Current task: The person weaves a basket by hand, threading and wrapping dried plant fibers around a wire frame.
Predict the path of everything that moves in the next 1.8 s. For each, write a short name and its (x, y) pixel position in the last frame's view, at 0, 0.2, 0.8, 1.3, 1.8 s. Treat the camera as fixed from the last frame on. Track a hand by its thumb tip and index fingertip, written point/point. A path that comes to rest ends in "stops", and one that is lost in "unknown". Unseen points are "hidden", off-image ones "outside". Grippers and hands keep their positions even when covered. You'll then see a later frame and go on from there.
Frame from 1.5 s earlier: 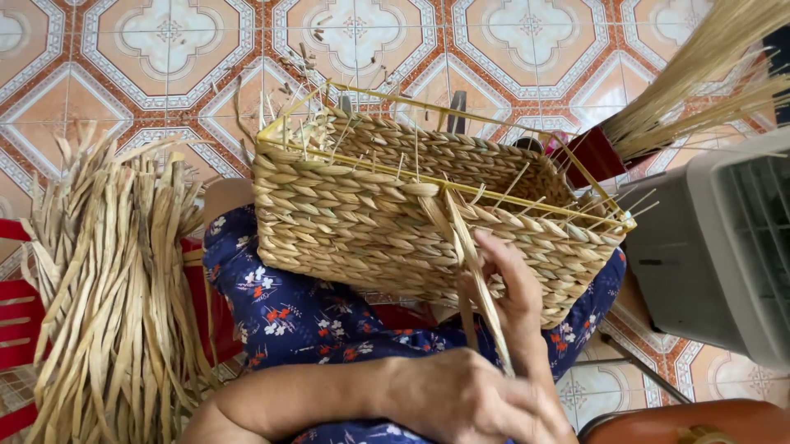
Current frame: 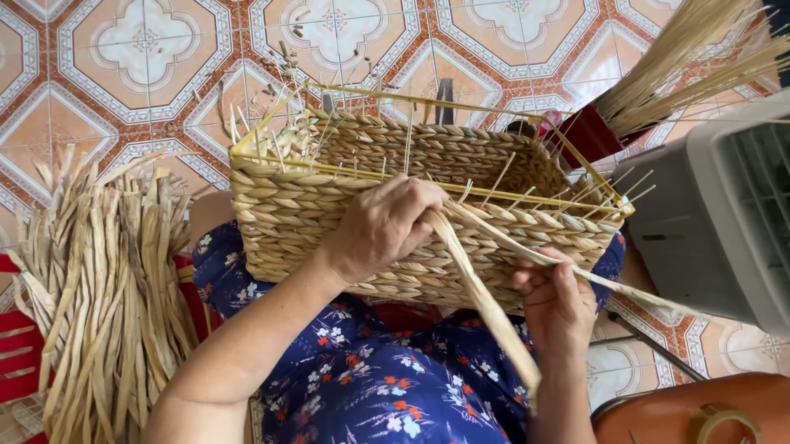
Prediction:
wide dried fiber strand: (486, 303) (509, 300) (543, 283) (593, 281) (502, 222)
thin dried fiber strand: (553, 263) (568, 277) (593, 305) (490, 293) (490, 293)
left hand: (441, 214)/(438, 204) (432, 206)/(449, 185) (422, 194)/(437, 182) (450, 199)/(462, 190) (458, 195)/(466, 187)
right hand: (566, 267)/(541, 254) (539, 319)/(476, 301) (465, 202)/(469, 173) (479, 238)/(489, 213) (485, 245)/(498, 237)

